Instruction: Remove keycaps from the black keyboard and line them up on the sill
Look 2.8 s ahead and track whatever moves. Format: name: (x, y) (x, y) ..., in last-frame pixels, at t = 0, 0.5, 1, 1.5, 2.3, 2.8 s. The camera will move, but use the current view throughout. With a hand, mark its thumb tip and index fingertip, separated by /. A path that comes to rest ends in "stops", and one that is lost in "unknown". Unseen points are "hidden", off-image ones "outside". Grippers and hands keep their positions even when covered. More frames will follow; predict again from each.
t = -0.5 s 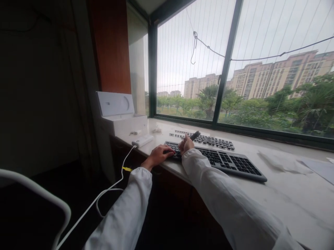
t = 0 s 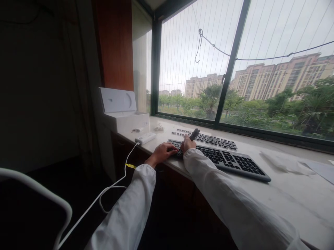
dark handheld prying tool: (195, 136) (193, 136) (184, 134) stops

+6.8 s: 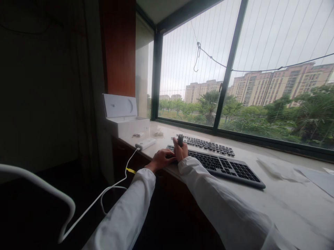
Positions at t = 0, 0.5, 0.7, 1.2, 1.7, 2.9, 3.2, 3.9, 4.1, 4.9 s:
dark handheld prying tool: (181, 141) (181, 142) (178, 145) (182, 138) (188, 165) (186, 161) stops
left hand: (176, 159)/(176, 157) (177, 159)/(176, 157) (176, 159)/(176, 157) (172, 150)/(174, 149) (170, 149)/(173, 150) (175, 157)/(175, 155) (175, 156)/(174, 149) (174, 154)/(174, 152) (175, 155)/(174, 153) (173, 154)/(169, 146)
right hand: (174, 138)/(175, 148) (174, 141)/(178, 150) (172, 141)/(176, 151) (176, 136)/(178, 143) (188, 163)/(186, 161) (188, 163)/(184, 157) (187, 162)/(185, 159) (187, 162)/(187, 160) (187, 161)/(186, 160) (189, 163)/(184, 157)

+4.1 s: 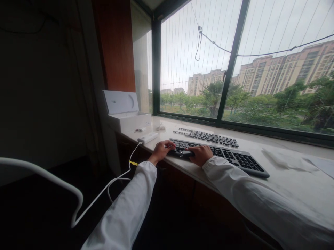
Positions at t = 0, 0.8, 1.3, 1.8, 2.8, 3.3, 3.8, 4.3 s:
dark handheld prying tool: (187, 153) (187, 154) (187, 154) (185, 159) stops
small black keycap: (173, 146) (170, 144) (172, 145) (179, 133) (184, 133) stops
left hand: (176, 148)/(175, 146) (174, 147)/(170, 140) (174, 147)/(173, 143) (180, 136)/(179, 133) (185, 135)/(183, 133) stops

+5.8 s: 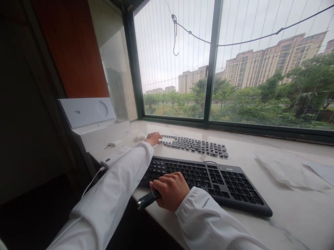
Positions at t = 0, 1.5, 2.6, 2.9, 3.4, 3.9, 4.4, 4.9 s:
dark handheld prying tool: (149, 199) (149, 198) (156, 186) (169, 156) (164, 154) (160, 151) (155, 152) (137, 160)
left hand: (160, 143)/(162, 139) (158, 140)/(160, 139) (145, 183)/(146, 177) (143, 182)/(146, 176) stops
right hand: (153, 186)/(159, 191) (153, 185)/(159, 190) (157, 184)/(156, 181) (159, 156)/(166, 168) (156, 149)/(157, 156) (153, 148)/(154, 157) (147, 148)/(150, 158) (127, 160)/(135, 170)

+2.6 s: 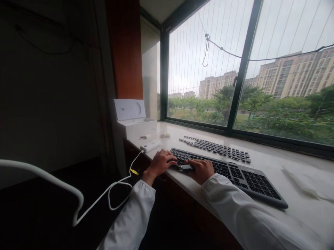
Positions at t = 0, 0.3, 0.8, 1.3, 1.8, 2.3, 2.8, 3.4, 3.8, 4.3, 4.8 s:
dark handheld prying tool: (186, 167) (199, 147) (192, 147) (189, 145) (186, 144) (174, 146) (171, 151) (171, 151) (170, 152) (170, 152) (178, 145)
right hand: (187, 166)/(186, 164) (191, 146)/(195, 156) (185, 143)/(186, 148) (184, 141)/(183, 148) (180, 140)/(181, 148) (167, 145)/(171, 154) (166, 148)/(169, 156) (166, 149)/(169, 157) (165, 151)/(168, 157) (165, 151)/(167, 157) (172, 143)/(174, 152)

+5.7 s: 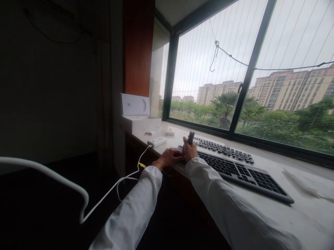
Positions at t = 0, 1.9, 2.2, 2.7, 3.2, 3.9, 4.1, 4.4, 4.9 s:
dark handheld prying tool: (190, 139) (174, 156) (197, 170) (204, 171) (203, 172) (201, 170) stops
small black keycap: hidden hidden hidden hidden (185, 154) (196, 162) (196, 162) (198, 160) (192, 139)
left hand: (184, 159)/(185, 157) (180, 159)/(179, 157) (184, 156)/(184, 154) (183, 153)/(182, 152) (186, 155)/(186, 153) (197, 163)/(195, 161) (197, 163)/(197, 161) (198, 163)/(199, 159) (192, 140)/(192, 139)
right hand: (185, 137)/(185, 146) (172, 152)/(175, 155) (196, 161)/(201, 164) (203, 164)/(206, 168) (200, 167)/(204, 167) (204, 166)/(196, 160) (202, 167)/(196, 160) (204, 165)/(199, 160) (206, 167)/(202, 163)

